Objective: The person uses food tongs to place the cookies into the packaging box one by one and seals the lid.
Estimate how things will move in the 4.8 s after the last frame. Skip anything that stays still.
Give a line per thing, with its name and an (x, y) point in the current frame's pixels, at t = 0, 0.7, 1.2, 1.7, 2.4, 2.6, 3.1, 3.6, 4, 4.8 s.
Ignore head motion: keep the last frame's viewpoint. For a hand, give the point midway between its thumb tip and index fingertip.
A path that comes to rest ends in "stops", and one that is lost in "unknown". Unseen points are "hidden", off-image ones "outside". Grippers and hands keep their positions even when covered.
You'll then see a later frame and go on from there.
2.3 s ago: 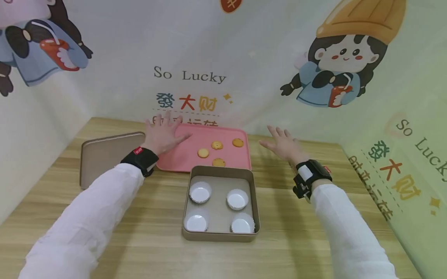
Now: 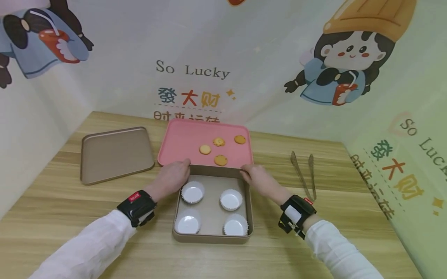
brown food tongs: (305, 174) (305, 174) (307, 173) (303, 163) (245, 155) (239, 155) (233, 158) (233, 159) (233, 159) (234, 151)
golden cookie with dark chips: (221, 160) (221, 160) (221, 160) (221, 160) (221, 160) (221, 160) (221, 160) (220, 159) (221, 158) (221, 149)
left hand: (186, 167) (185, 179) (183, 180) stops
right hand: (234, 170) (294, 162) (296, 175) (294, 169) (246, 160) (240, 161) (234, 164) (234, 164) (234, 164) (233, 155)

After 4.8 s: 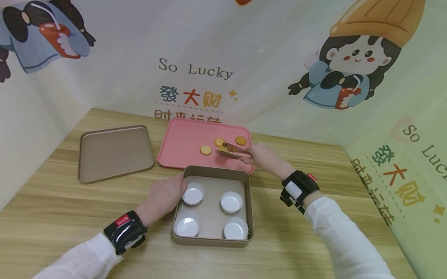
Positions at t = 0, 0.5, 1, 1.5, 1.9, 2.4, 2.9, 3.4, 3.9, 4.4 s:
brown food tongs: (237, 153) (229, 165) (213, 186) (209, 187) (209, 189) (208, 189) (212, 184) (227, 149) (221, 148) (219, 149)
golden cookie with dark chips: (223, 150) (210, 162) (197, 186) (194, 187) (194, 190) (193, 192) (194, 196) stops
right hand: (235, 157) (233, 168) (221, 186) (215, 187) (216, 188) (215, 189) (221, 185) (228, 152) (222, 153) (220, 152)

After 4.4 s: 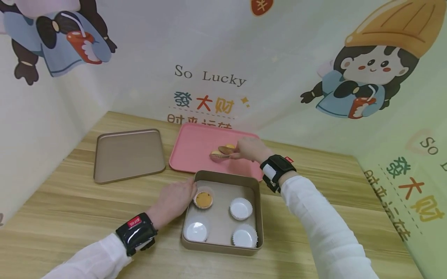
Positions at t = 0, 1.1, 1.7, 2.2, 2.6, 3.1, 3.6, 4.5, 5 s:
brown food tongs: (230, 153) (231, 150) (245, 159) (257, 190) (260, 201) (259, 201) (257, 197) (247, 148) (243, 148)
pale round cookie: (216, 153) (218, 149) (228, 159) (240, 191) (243, 204) stops
right hand: (231, 157) (231, 154) (248, 162) (258, 186) (265, 199) (265, 199) (262, 195) (248, 151) (243, 152)

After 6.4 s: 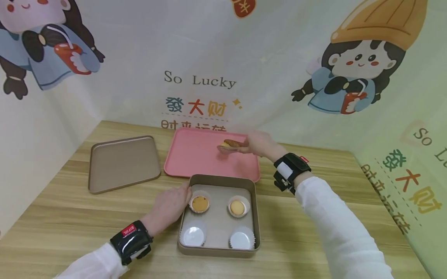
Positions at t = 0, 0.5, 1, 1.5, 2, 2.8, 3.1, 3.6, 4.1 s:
brown food tongs: (237, 147) (228, 170) (214, 213) (211, 227) (212, 226) (261, 144) (259, 147) stops
flower-shaped yellow cookie: (226, 145) (212, 169) (198, 216) (193, 232) (194, 237) stops
right hand: (237, 152) (234, 172) (227, 209) (221, 221) (223, 218) (257, 148) (256, 152) stops

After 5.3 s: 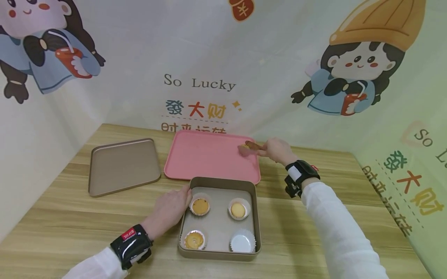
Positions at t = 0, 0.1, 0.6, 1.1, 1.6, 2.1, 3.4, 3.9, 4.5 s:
brown food tongs: (256, 149) (256, 147) (258, 158) (263, 206) (260, 234) (259, 233) (300, 161) (295, 166) (294, 171)
golden brown round cookie: (246, 146) (245, 145) (241, 154) (244, 206) (242, 238) (238, 242) stops
right hand: (253, 154) (252, 153) (256, 160) (265, 203) (265, 228) (264, 228) (290, 166) (287, 172) (283, 171)

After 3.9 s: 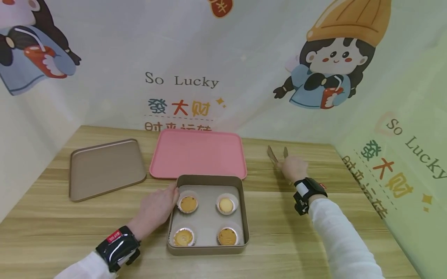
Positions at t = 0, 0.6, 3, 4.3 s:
flat brown tin lid: (108, 170) (108, 170) (106, 168) (203, 144)
left hand: (176, 188) (176, 189) (76, 195) (164, 162)
right hand: (272, 167) (269, 165) (236, 189) (236, 189)

